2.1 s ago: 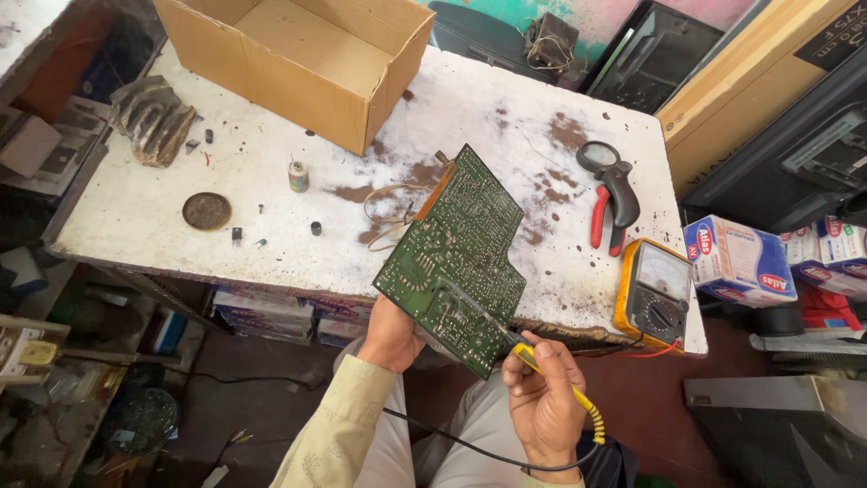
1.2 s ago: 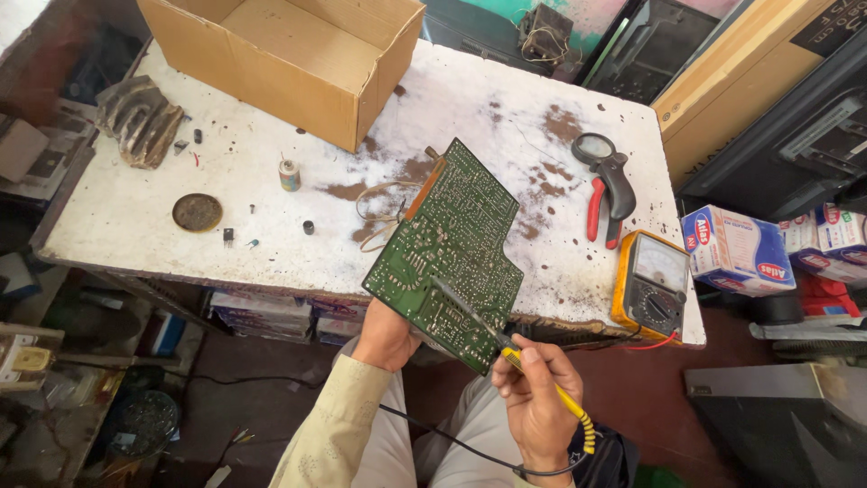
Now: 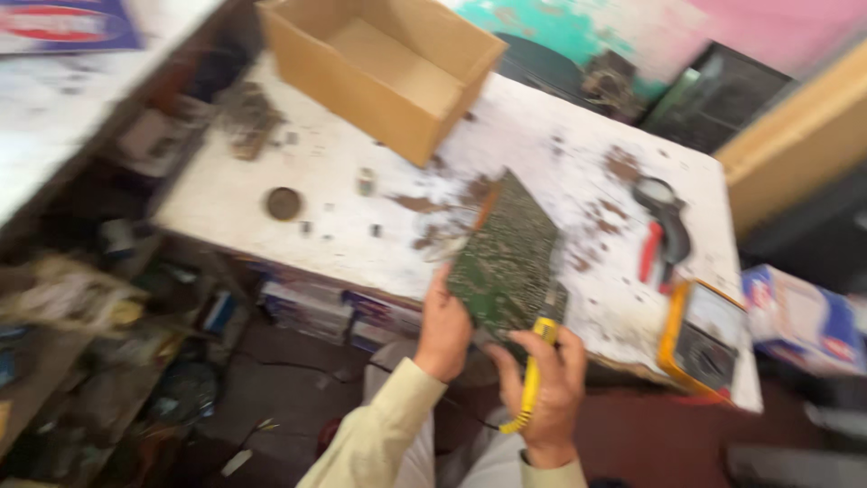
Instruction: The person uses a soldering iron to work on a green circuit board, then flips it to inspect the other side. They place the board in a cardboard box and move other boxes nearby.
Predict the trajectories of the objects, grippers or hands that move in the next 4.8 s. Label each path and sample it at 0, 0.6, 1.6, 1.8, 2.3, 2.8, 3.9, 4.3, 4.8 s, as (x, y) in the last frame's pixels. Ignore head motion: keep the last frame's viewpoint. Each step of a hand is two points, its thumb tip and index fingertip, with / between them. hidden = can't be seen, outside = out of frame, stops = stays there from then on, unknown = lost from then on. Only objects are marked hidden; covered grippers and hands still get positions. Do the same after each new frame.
green circuit board: (505, 258) (513, 263) (589, 251) (582, 248) (552, 258) (521, 258) stops
yellow soldering iron: (545, 331) (550, 327) (632, 337) (626, 340) (556, 345) (588, 353) (536, 363) stops
left hand: (466, 288)/(470, 260) (365, 241)/(355, 219) (454, 283)/(448, 256) (554, 299)/(559, 273) (492, 262)/(501, 269) (450, 267)/(461, 266) stops
right hand: (492, 351)/(519, 334) (496, 342)/(523, 330) (605, 344)/(621, 336) (594, 349)/(607, 341) (504, 352)/(531, 345) (602, 369)/(597, 343) (556, 363)/(538, 364) (562, 367)/(547, 359) (553, 363)/(540, 356)

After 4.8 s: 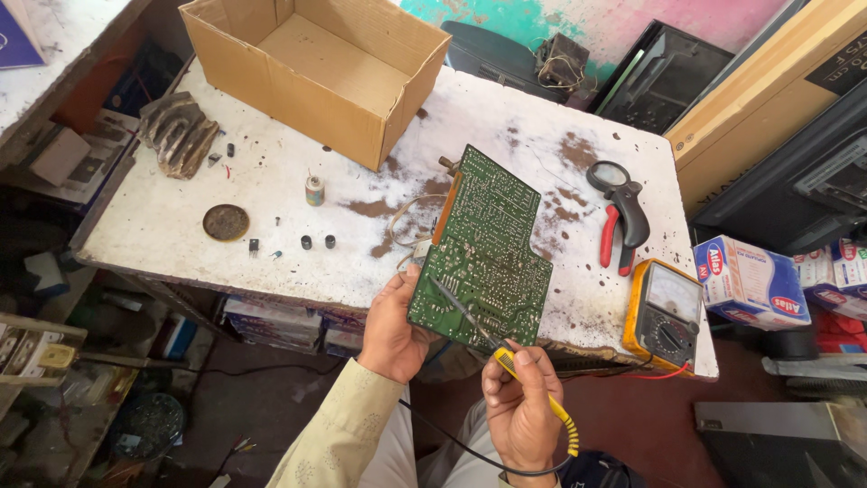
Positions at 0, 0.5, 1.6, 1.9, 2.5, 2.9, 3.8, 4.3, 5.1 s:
yellow soldering iron: (505, 358) (507, 358) (595, 394) (604, 398) (512, 363) (507, 361) (509, 359) (601, 378) (613, 371)
left hand: (412, 267)/(432, 269) (414, 266)/(427, 270) (401, 271)/(424, 267) (401, 267)/(426, 258) (410, 268)/(439, 266) (413, 267)/(440, 265) (403, 272)/(431, 270) (368, 281)/(380, 289) (371, 308)/(364, 289)
right hand: (524, 356)/(511, 351) (525, 356)/(509, 352) (615, 396)/(595, 405) (622, 405)/(605, 398) (534, 366)/(519, 354) (529, 360)/(515, 349) (531, 359)/(512, 354) (620, 381)/(603, 383) (634, 377)/(610, 378)

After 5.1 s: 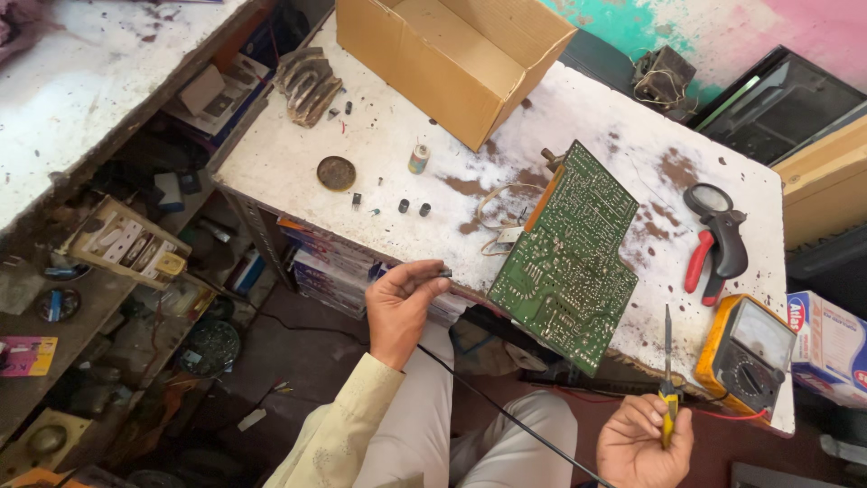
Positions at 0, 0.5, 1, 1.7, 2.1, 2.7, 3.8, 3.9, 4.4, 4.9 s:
green circuit board: (570, 258) (570, 258) (570, 258) (570, 258) (570, 258) (618, 241) (713, 277) stops
yellow soldering iron: (669, 401) (673, 399) (682, 404) (682, 417) (664, 384) (683, 330) (754, 408) (754, 407) (772, 410) (776, 410)
small black capacitor: (444, 272) (444, 269) (404, 244) (385, 190) (392, 198) stops
left hand: (441, 283)/(438, 263) (441, 280)/(439, 261) (405, 248)/(392, 239) (389, 201)/(389, 186) (381, 206)/(379, 179) (635, 351)/(644, 298) (650, 364)/(656, 308) (650, 365)/(654, 303) (629, 363)/(608, 290) (621, 351)/(624, 315)
right hand: (692, 413)/(665, 408) (696, 410)/(669, 411) (706, 410)/(677, 412) (712, 429)/(682, 421) (676, 439)/(649, 393) (661, 382)/(659, 334) (783, 394)/(761, 363) (785, 390)/(764, 362) (802, 389)/(782, 364) (805, 393)/(790, 363)

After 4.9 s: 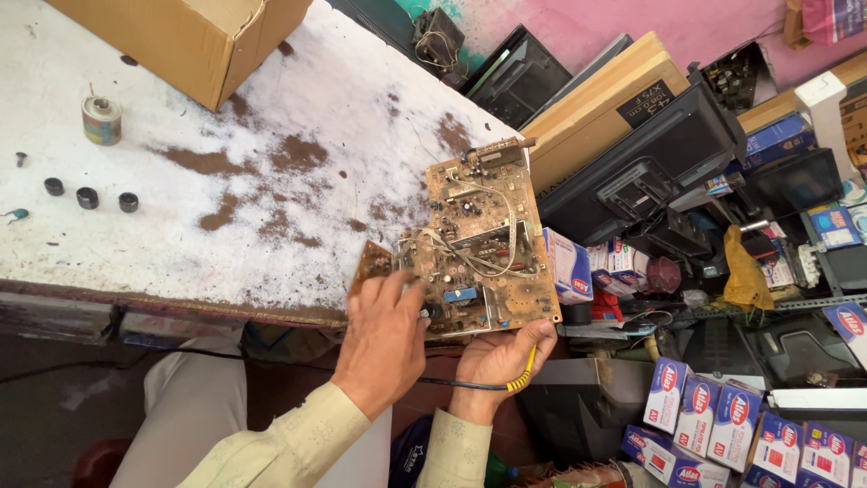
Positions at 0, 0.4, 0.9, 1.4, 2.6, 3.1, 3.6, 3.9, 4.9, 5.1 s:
green circuit board: (488, 244) (487, 242) (482, 240) (482, 240) (483, 252) (474, 249) (471, 254) (473, 253) (349, 235) (331, 253)
yellow soldering iron: (535, 346) (534, 346) (523, 344) (524, 343) (531, 350) (528, 336) (528, 338) (529, 339) (376, 330) (359, 359)
left hand: (419, 327)/(418, 290) (431, 295)/(432, 266) (419, 280)/(423, 255) (418, 280)/(416, 256) (428, 314)/(420, 277) (402, 295)/(412, 265) (407, 301)/(411, 269) (409, 302)/(412, 270) (332, 220)/(355, 222) (315, 226)/(342, 227)
right hand: (552, 328)/(541, 304) (549, 330)/(536, 308) (531, 328)/(519, 314) (528, 330)/(515, 313) (540, 336)/(530, 320) (508, 336)/(500, 331) (508, 343)/(503, 339) (510, 344)/(504, 339) (313, 343)/(344, 333) (288, 378)/(325, 368)

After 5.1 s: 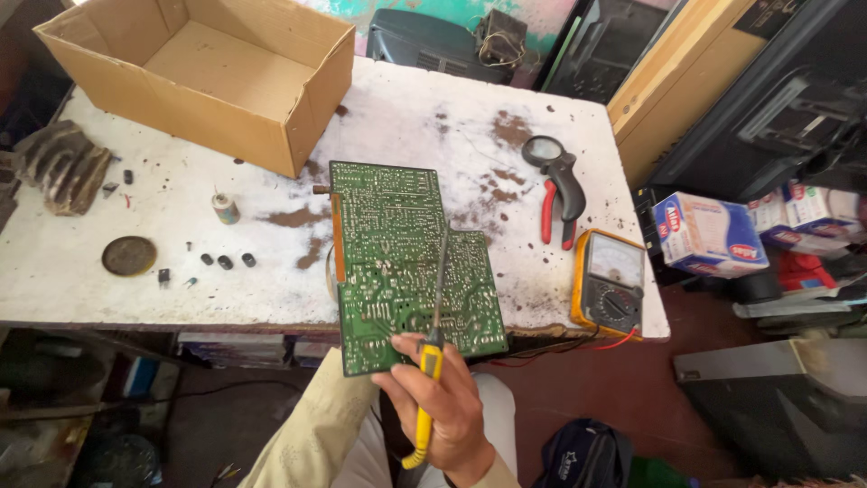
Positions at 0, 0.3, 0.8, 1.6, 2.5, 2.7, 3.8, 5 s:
green circuit board: (406, 268) (402, 285) (487, 133) (417, 303) (392, 335) stops
yellow soldering iron: (431, 358) (456, 382) (558, 257) (510, 375) (547, 412) (529, 405) (513, 408) (498, 425)
left hand: (394, 248)/(417, 244) (393, 258)/(420, 250) (435, 143)/(467, 133) (427, 264)/(458, 249) (382, 306)/(409, 288) (381, 309)/(407, 291) stops
right hand: (376, 379)/(399, 368) (404, 401)/(421, 392) (462, 282)/(508, 261) (443, 394)/(471, 378) (573, 420)/(555, 401) (552, 408)/(533, 395) (533, 400)/(518, 399) (512, 423)/(505, 427)

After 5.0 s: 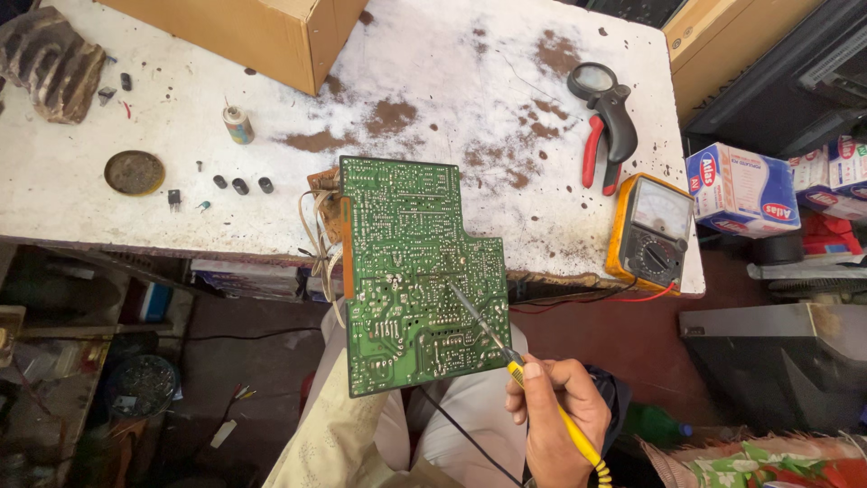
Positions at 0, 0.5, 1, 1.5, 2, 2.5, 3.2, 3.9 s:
yellow soldering iron: (519, 370) (518, 369) (533, 368) (533, 359) (529, 360) (527, 363) (524, 362) (592, 316)
left hand: (409, 252)/(432, 233) (411, 252)/(433, 233) (411, 257)/(432, 238) (415, 252)/(436, 231) (419, 247)/(438, 226) (421, 251)/(439, 229) (420, 250)/(437, 228) (433, 246)/(446, 223)
right hand: (534, 369)/(525, 372) (533, 368)/(524, 369) (555, 365)/(541, 364) (553, 351)/(542, 363) (549, 352)/(539, 367) (548, 359)/(538, 372) (545, 357)/(535, 366) (630, 330)/(598, 307)

